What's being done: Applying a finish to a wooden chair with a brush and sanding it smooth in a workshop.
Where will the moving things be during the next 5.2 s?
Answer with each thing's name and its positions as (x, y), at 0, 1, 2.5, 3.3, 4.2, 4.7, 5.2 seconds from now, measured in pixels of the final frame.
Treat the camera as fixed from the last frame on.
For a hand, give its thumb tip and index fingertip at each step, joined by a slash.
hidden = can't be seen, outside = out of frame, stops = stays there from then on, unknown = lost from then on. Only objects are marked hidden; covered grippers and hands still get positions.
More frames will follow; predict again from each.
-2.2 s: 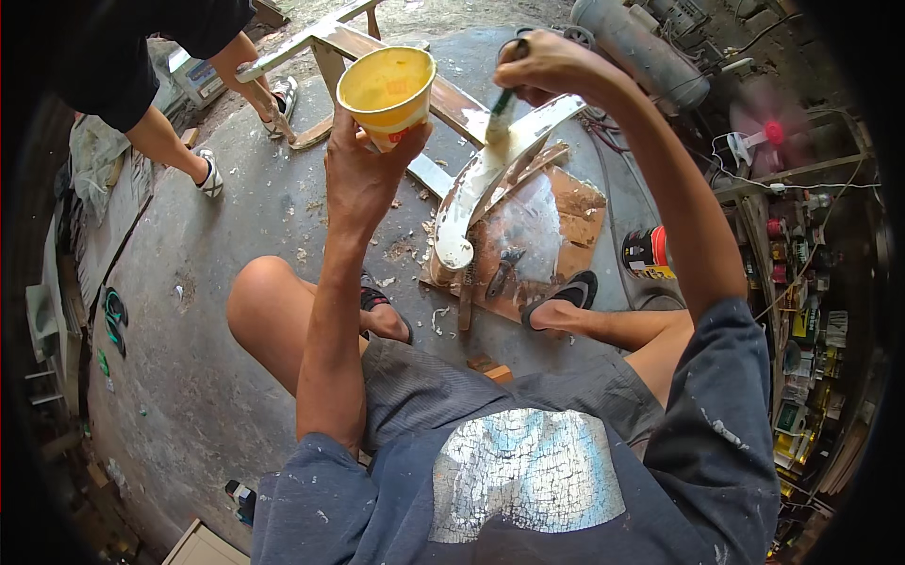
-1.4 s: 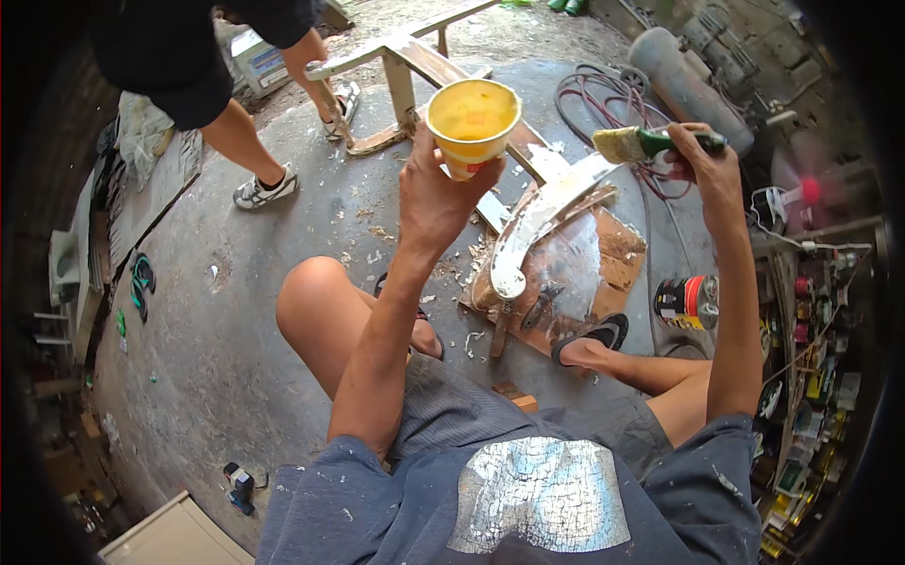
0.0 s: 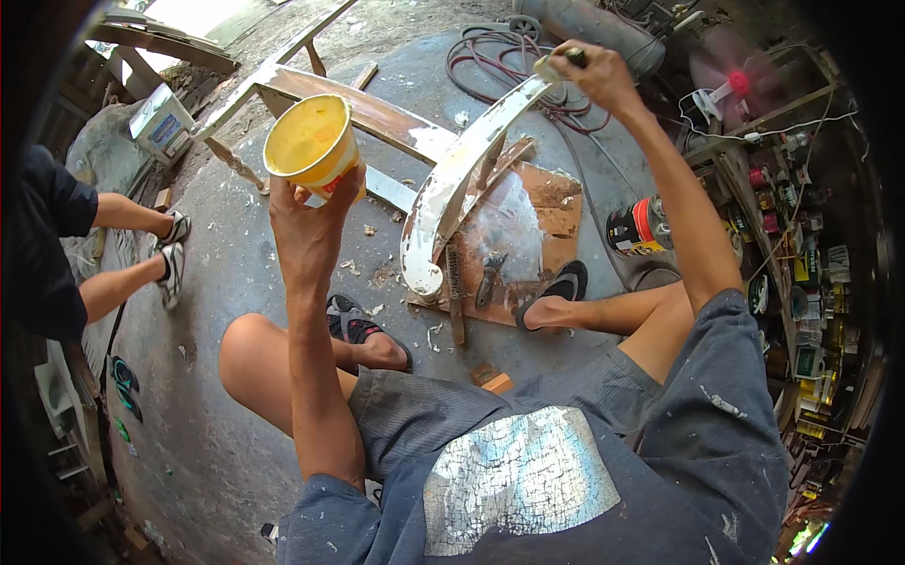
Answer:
yellow paper cup: (312, 147) (312, 144) (317, 150) (390, 164) (337, 159) (327, 159) (319, 157)
green-handled paintbrush: (560, 62) (448, 254) (465, 150) (396, 141) (504, 171) (498, 222) (456, 322)
left hand: (361, 167)/(327, 142) (359, 168)/(314, 140) (359, 176)/(310, 153) (410, 194)/(361, 153) (359, 189)/(318, 168) (357, 186)/(311, 165) (353, 185)/(309, 167)
right hand: (554, 58)/(560, 55) (469, 276)/(455, 259) (467, 126)/(470, 128) (400, 127)/(407, 123) (562, 153)/(537, 151) (538, 224)/(519, 214) (484, 342)/(466, 322)

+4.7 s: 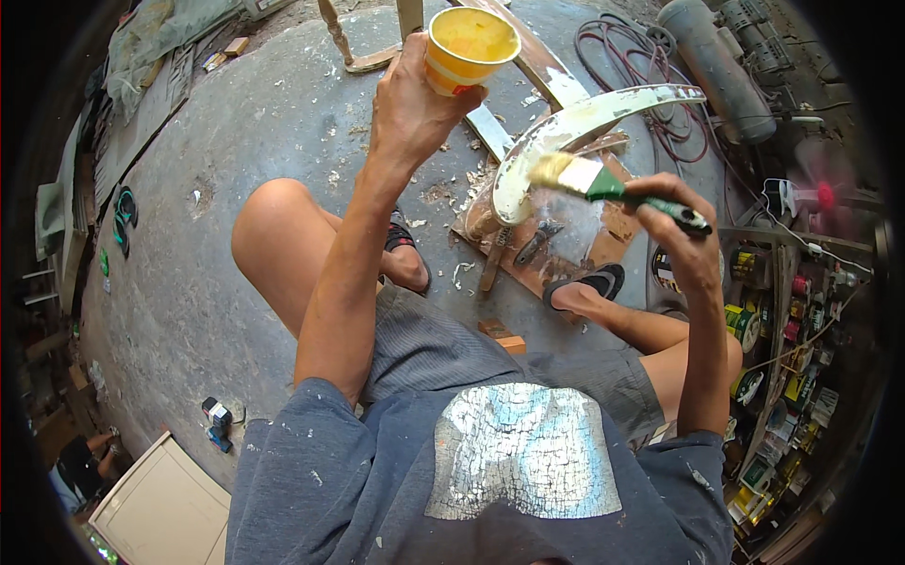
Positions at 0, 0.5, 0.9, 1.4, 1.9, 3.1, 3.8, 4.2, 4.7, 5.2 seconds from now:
yellow paper cup: (470, 49) (465, 44) (473, 42) (448, 49) (443, 58) (480, 78) (513, 94) (480, 73) (465, 30) outside
green-handled paintbrush: (611, 189) (535, 261) (568, 272) (621, 124) (708, 101) (718, 57) (543, 75) (573, 41) (609, 7) outside
left hand: (489, 89)/(447, 48) (486, 85)/(447, 48) (494, 88)/(456, 40) (477, 89)/(448, 46) (474, 97)/(448, 53) (503, 113)/(468, 68) (527, 138)/(498, 75) (506, 112)/(463, 62) (498, 71)/(451, 26) (508, 20)/outside
right hand: (646, 209)/(632, 191) (551, 293)/(550, 265) (583, 299)/(581, 275) (650, 107)/(639, 119) (724, 84)/(720, 96) (748, 60)/(737, 61) (539, 91)/(530, 72) (622, 7)/(613, 28) (668, 1)/(650, 9) outside

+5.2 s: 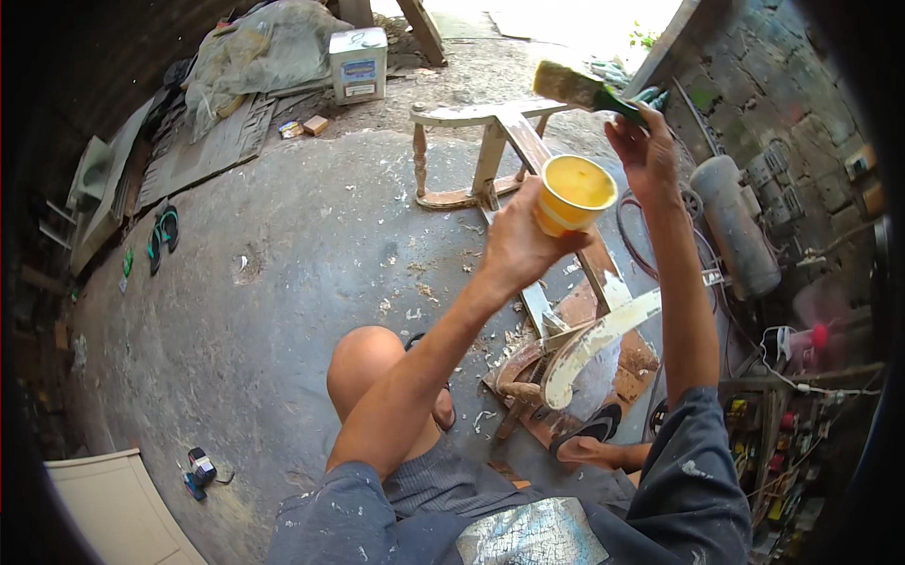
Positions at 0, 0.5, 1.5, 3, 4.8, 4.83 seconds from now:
yellow paper cup: (574, 194) (582, 174) (591, 135) (602, 137) (614, 165) (623, 164)
green-handled paintbrush: (600, 97) (508, 108) (503, 91) (452, 120) (545, 98) (548, 99)
left hand: (593, 240)/(557, 194) (595, 216)/(551, 173) (609, 180)/(550, 124) (621, 181)/(562, 126) (628, 207)/(578, 157) (632, 207)/(582, 157)
right hand: (643, 108)/(632, 108) (523, 103)/(520, 100) (491, 92)/(502, 92) (462, 129)/(455, 116) (551, 102)/(545, 97) (554, 105)/(547, 100)

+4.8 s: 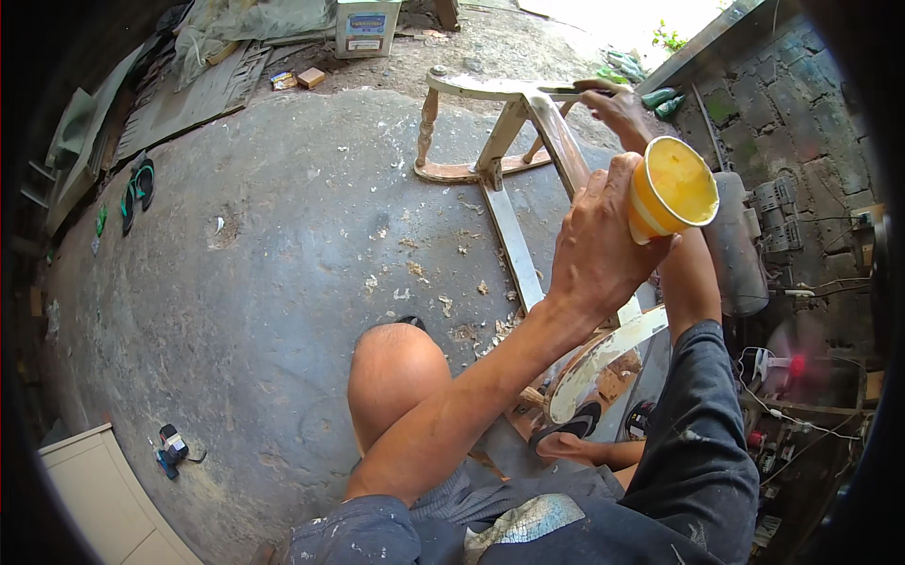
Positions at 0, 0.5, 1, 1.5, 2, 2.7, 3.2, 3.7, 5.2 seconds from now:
yellow paper cup: (674, 188) (613, 176) (597, 211) (621, 215) (627, 215) (611, 201) (626, 207) (626, 198) (626, 198)
green-handled paintbrush: (577, 88) (673, 87) (670, 209) (694, 206) (724, 232) (709, 221) (642, 92) (573, 102) (578, 101)
left hand: (673, 234)/(632, 169) (618, 219)/(580, 164) (593, 252)/(577, 193) (612, 257)/(594, 197) (623, 255)/(603, 198) (623, 240)/(594, 189) (635, 247)/(606, 193) (637, 237)/(604, 180) (635, 236)/(609, 177)
right hand: (582, 95)/(575, 88) (705, 88)/(693, 83) (691, 211)/(682, 190) (735, 187)/(717, 193) (773, 227)/(754, 228) (746, 240)/(733, 238) (668, 106)/(657, 101) (585, 103)/(582, 96) (591, 106)/(589, 99)

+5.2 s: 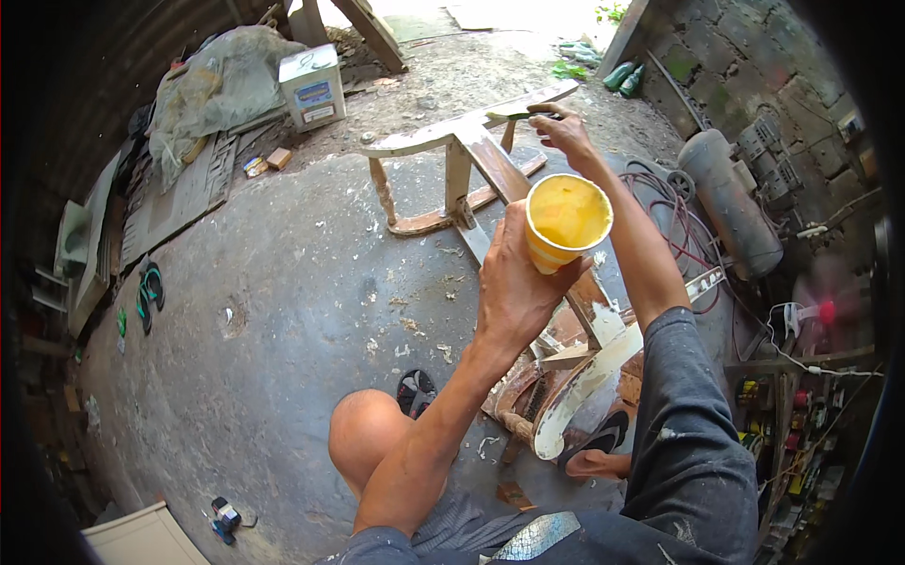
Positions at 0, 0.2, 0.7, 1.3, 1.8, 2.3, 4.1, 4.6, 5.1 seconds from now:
yellow paper cup: (567, 220) (560, 226) (524, 237) (519, 241) (521, 240) (454, 203) (578, 455) stops
green-handled paintbrush: (520, 116) (550, 105) (599, 83) (585, 85) (579, 93) (609, 97) hidden hidden hidden
left hand: (587, 258)/(543, 204) (584, 261)/(539, 217) (562, 268)/(517, 227) (557, 273)/(518, 235) (560, 270)/(518, 229) (515, 240)/(477, 201) (571, 473)/(576, 440) stops
right hand: (534, 117)/(531, 109) (566, 107)/(563, 103) (597, 87)/(602, 82) (586, 87)/(591, 85) (589, 86)/(595, 86) (624, 100)/(622, 96) (482, 496)/(473, 481) (552, 447)/(547, 440) (561, 453)/(559, 448)

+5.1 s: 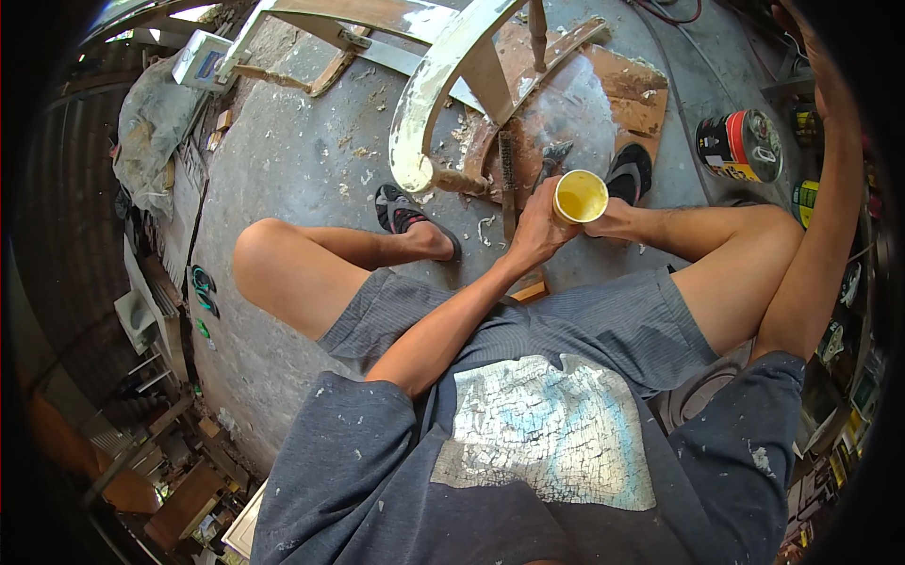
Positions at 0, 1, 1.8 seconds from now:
yellow paper cup: (580, 198) hidden (609, 187)
right hand: (601, 224)/(597, 218) (734, 118)/(729, 110) (797, 40)/(784, 26)

